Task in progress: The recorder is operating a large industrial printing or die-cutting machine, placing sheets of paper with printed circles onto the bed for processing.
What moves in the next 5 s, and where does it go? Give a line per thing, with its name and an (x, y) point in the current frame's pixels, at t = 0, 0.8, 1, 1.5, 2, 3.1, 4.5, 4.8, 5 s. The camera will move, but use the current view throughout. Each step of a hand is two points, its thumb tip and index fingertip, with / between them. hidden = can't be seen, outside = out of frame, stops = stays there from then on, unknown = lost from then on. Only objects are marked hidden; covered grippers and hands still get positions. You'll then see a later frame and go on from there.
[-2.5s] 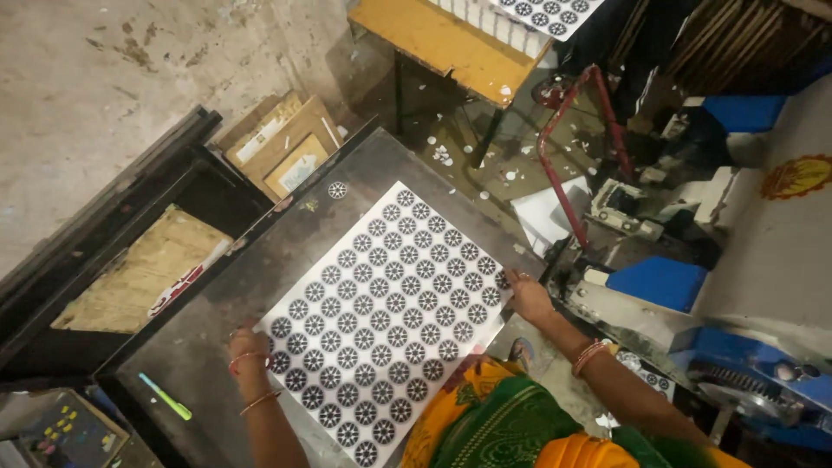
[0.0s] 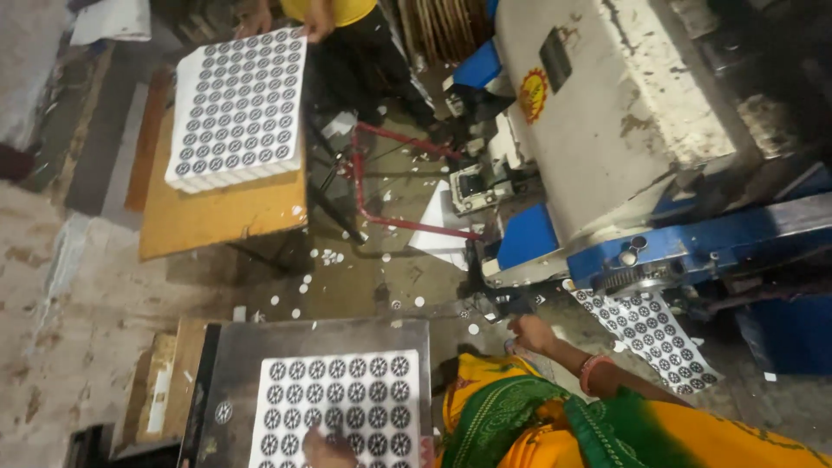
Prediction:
white sheet printed with black circles: hidden (540, 58) (464, 162) (334, 430) outside (337, 379) hidden hidden hidden
white sheet printed with black circles: (242, 104) (242, 104) (242, 104) (242, 104) (242, 104) (242, 104) (375, 465) (374, 454) (367, 446)
right hand: (514, 342)/(509, 328) (547, 103)/(559, 96) (445, 233)/(449, 198) (407, 374)/(392, 366) (451, 369)/(403, 344) (621, 26)/(606, 44) (437, 356)/(398, 329) (438, 354)/(413, 332) (440, 351)/(421, 324)

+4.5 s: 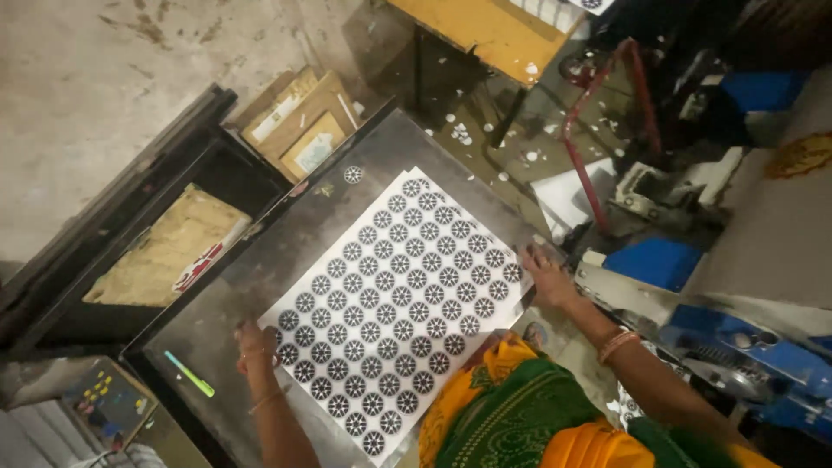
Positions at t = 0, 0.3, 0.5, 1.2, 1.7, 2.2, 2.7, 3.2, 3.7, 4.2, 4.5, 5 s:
white sheet printed with black circles: (394, 312) (396, 304) (394, 294) (394, 294) (394, 294) hidden hidden hidden hidden hidden hidden hidden
white sheet printed with black circles: hidden hidden hidden outside (560, 208) (409, 308) (406, 308) (409, 249) (409, 249) (409, 249) hidden hidden
white sheet printed with black circles: outside outside outside outside outside hidden hidden hidden outside (547, 202) (408, 292) (414, 303)
left hand: (270, 328)/(251, 324) (279, 310)/(271, 305) (300, 286)/(286, 282) (549, 257)/(544, 248) (465, 254)/(464, 236) (303, 336)/(285, 340) (290, 315)/(278, 305) (448, 268)/(435, 253) (578, 257)/(580, 238) (443, 260)/(433, 252) (328, 343)/(314, 352) (290, 309)/(273, 305)
right hand: (525, 297)/(518, 248) (527, 296)/(526, 262) (536, 296)/(543, 264) outside (588, 266)/(585, 240) (506, 315)/(501, 283) (538, 307)/(541, 265) (658, 271)/(656, 268) outside (581, 267)/(572, 246) (512, 305)/(505, 288) (544, 293)/(540, 249)

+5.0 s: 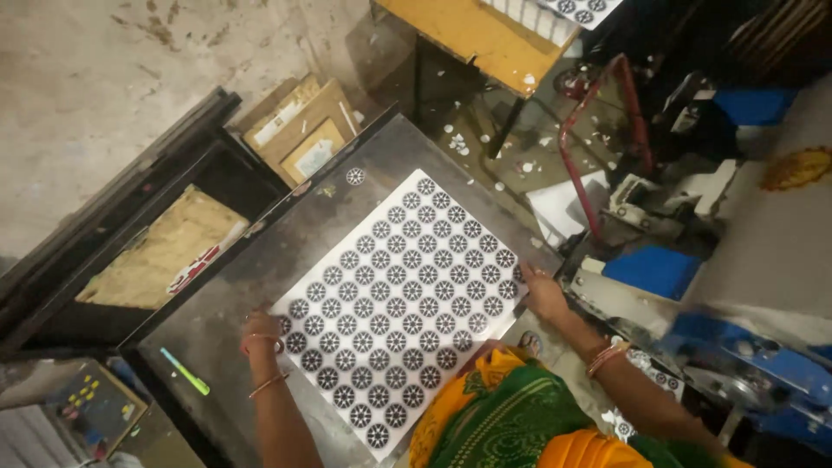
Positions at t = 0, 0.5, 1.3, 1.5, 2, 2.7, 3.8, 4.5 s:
white sheet printed with black circles: (397, 312) (398, 278) (398, 278) (398, 278) hidden hidden hidden hidden
white sheet printed with black circles: hidden hidden (804, 204) (637, 201) (411, 305) (408, 314) (459, 257) hidden
white sheet printed with black circles: (582, 10) (582, 10) (582, 10) (582, 10) (582, 10) hidden (809, 207) (424, 304)
left hand: (272, 318)/(254, 314) (350, 280)/(332, 265) (572, 268)/(574, 253) (538, 255)/(534, 243) (319, 344)/(306, 358) (282, 318)/(277, 308) (586, 269)/(586, 255) (320, 338)/(312, 345)
right hand: (524, 302)/(520, 259) (553, 289)/(559, 262) (725, 209)/(762, 194) (603, 260)/(607, 228) (503, 300)/(495, 280) (535, 307)/(535, 268) (718, 211)/(749, 196) (525, 298)/(517, 279)

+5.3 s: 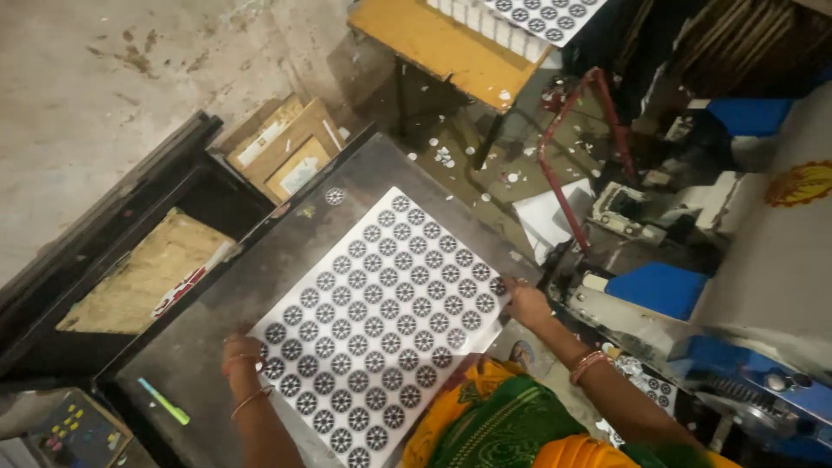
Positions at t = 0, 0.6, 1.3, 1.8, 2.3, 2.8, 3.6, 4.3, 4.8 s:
white sheet printed with black circles: (377, 328) (406, 261) (406, 261) hidden hidden hidden hidden hidden hidden
white sheet printed with black circles: hidden hidden (574, 201) (379, 326) (373, 327) (396, 283) (396, 283) hidden hidden
white sheet printed with black circles: (546, 16) (546, 16) (546, 16) hidden hidden hidden (610, 197) (380, 320) (384, 318)
left hand: (270, 363)/(258, 338) (492, 267)/(488, 247) (460, 262)/(450, 242) (277, 382)/(266, 384) (252, 354)/(245, 347) (398, 287)/(381, 273) (546, 235)/(546, 247) (276, 368)/(266, 376) (268, 331)/(255, 326)
right hand: (505, 310)/(503, 273) outside (549, 260)/(546, 235) (469, 318)/(460, 294) (499, 306)/(494, 272) (594, 276)/(585, 268) (589, 242)/(594, 221) (476, 318)/(467, 286) (508, 305)/(508, 268)

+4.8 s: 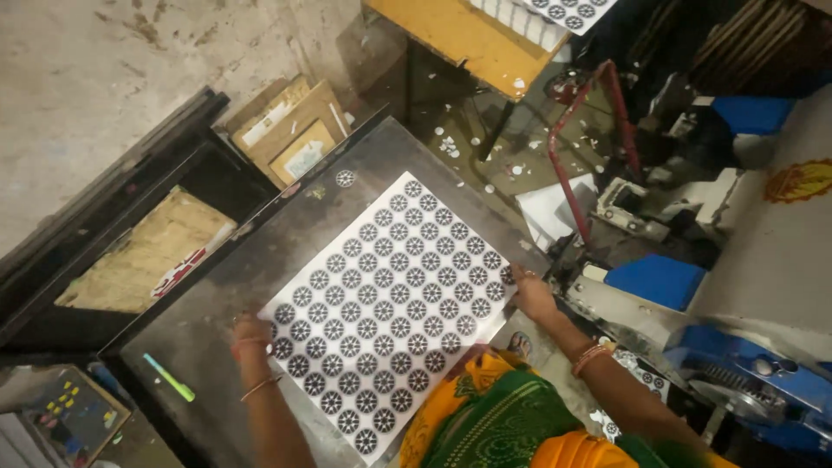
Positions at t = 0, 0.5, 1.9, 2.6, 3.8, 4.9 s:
white sheet printed with black circles: (387, 312) (408, 262) hidden hidden hidden hidden
white sheet printed with black circles: hidden hidden (414, 303) (386, 306) (435, 305) hidden
white sheet printed with black circles: (566, 13) (566, 13) hidden hidden (687, 184) (378, 302)
left hand: (268, 322)/(255, 316) (432, 270)/(421, 255) (309, 353)/(306, 367) (267, 309)/(253, 303) (556, 225)/(550, 226) (267, 318)/(260, 314)
right hand: (513, 302)/(514, 264) (610, 267)/(607, 262) (498, 294)/(489, 271) (513, 290)/(515, 258) (597, 245)/(598, 214) (508, 292)/(508, 255)

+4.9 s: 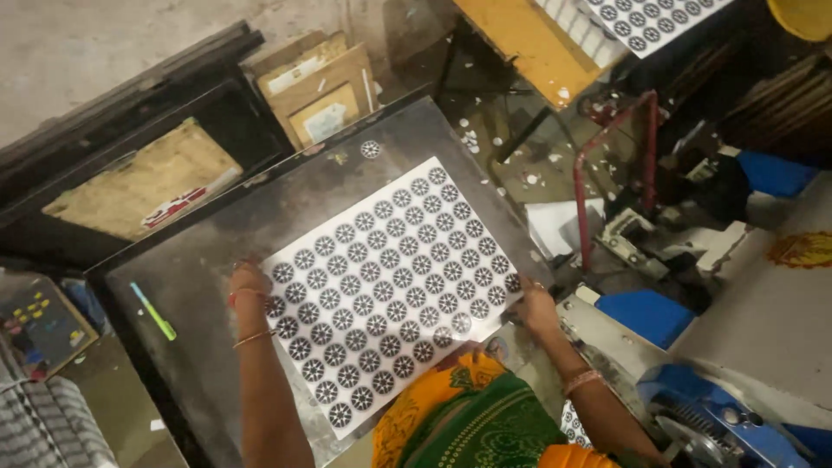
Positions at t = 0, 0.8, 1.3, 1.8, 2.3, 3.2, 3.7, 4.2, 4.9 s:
white sheet printed with black circles: (390, 292) (537, 271) (537, 271) (537, 271) hidden hidden hidden hidden hidden
white sheet printed with black circles: hidden hidden (691, 233) (424, 265) (391, 283) (375, 281) (375, 281) (375, 281) hidden
white sheet printed with black circles: (650, 20) (650, 20) (650, 20) (650, 20) hidden hidden (766, 212) (442, 242) (379, 261)
left hand: (264, 277)/(258, 272) (521, 257)/(521, 238) (606, 255)/(597, 246) (327, 292)/(321, 296) (253, 274)/(238, 272) (500, 265)/(500, 244) (613, 272)/(608, 257) (341, 266)/(341, 273) (258, 264)/(248, 249)
right hand: (514, 306)/(522, 269) outside (644, 252)/(658, 232) (512, 294)/(506, 276) (516, 304)/(524, 251) outside (689, 235)/(717, 220) (524, 264)/(520, 247) (497, 284)/(508, 240)

